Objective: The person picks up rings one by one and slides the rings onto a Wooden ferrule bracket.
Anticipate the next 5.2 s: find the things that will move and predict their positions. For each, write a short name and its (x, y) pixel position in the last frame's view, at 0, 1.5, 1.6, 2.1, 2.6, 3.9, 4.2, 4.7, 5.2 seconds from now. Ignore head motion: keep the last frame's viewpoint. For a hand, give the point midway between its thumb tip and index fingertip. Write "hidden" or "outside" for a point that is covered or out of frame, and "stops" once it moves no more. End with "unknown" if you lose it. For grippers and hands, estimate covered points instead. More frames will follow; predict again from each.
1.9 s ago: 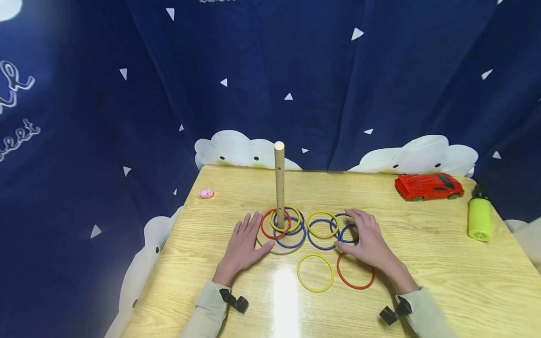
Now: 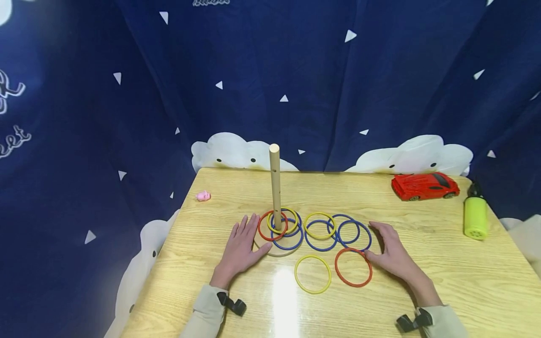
blue plastic ring: (354, 236) (357, 236) (357, 234) (352, 224) (343, 201) (282, 160) (280, 177) (281, 205) (279, 225)
right hand: (367, 238) (360, 239) (361, 238) (357, 227) (348, 203) (290, 164) (287, 178) (286, 207) (284, 226)

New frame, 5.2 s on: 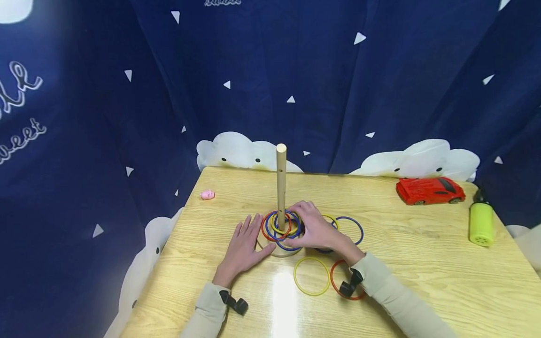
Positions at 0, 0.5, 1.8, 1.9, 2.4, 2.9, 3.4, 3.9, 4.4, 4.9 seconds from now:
yellow plastic ring: (324, 227) (324, 227) (324, 226) (324, 226) (324, 227) (326, 226) (326, 223) (327, 216) (324, 195) (319, 159)
right hand: (288, 227) (287, 230) (329, 228) (328, 227) (328, 228) (329, 227) (331, 224) (331, 217) (331, 196) (326, 164)

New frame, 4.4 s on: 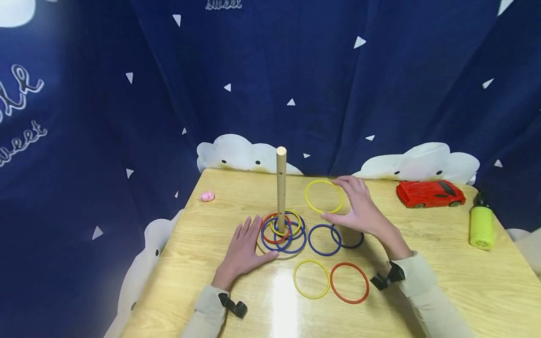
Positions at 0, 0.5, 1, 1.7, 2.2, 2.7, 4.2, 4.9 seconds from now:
yellow plastic ring: (324, 197) (319, 162) (295, 156) (284, 204) (285, 221) (279, 221) stops
right hand: (330, 199) (325, 167) (303, 161) (289, 204) (289, 220) (290, 220) (333, 239) (328, 240)

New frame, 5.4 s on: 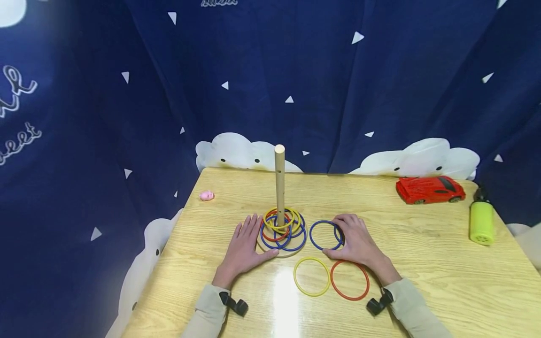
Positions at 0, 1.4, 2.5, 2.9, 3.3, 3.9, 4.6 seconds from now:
blue plastic ring: (326, 236) (329, 199) (302, 153) (291, 155) (286, 173) (287, 209) (290, 231)
right hand: (329, 237) (335, 200) (307, 155) (299, 157) (294, 174) (293, 209) (299, 230)

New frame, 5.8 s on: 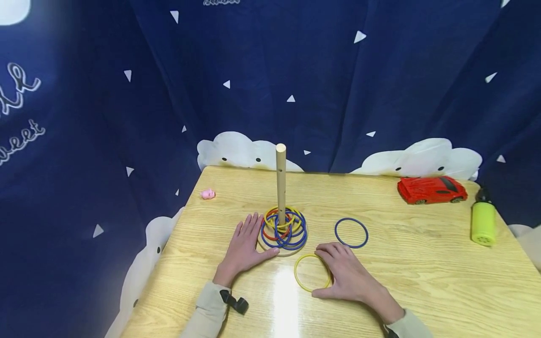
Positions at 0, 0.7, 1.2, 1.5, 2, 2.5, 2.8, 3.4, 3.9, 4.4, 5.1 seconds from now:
yellow plastic ring: (313, 273) (312, 272) (312, 273) (313, 272) (318, 260) (325, 236) (328, 219) (319, 170) (300, 151) (290, 172) (290, 205)
right hand: (315, 272) (317, 272) (317, 273) (317, 272) (324, 259) (332, 236) (335, 220) (327, 173) (309, 155) (299, 174) (297, 206)

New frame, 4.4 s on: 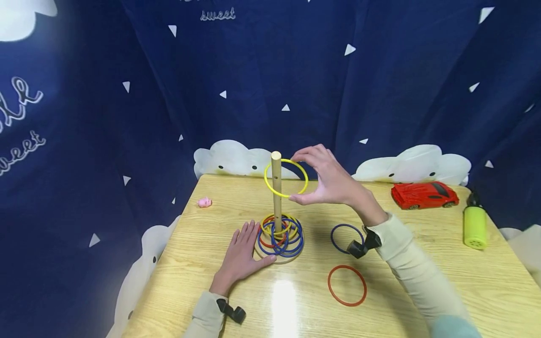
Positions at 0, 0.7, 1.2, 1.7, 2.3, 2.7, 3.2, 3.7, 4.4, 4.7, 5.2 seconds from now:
yellow plastic ring: (286, 178) (286, 211) (282, 224) (276, 223) stops
right hand: (294, 180) (293, 212) (288, 224) (291, 223) (326, 230) (345, 236) (352, 239) stops

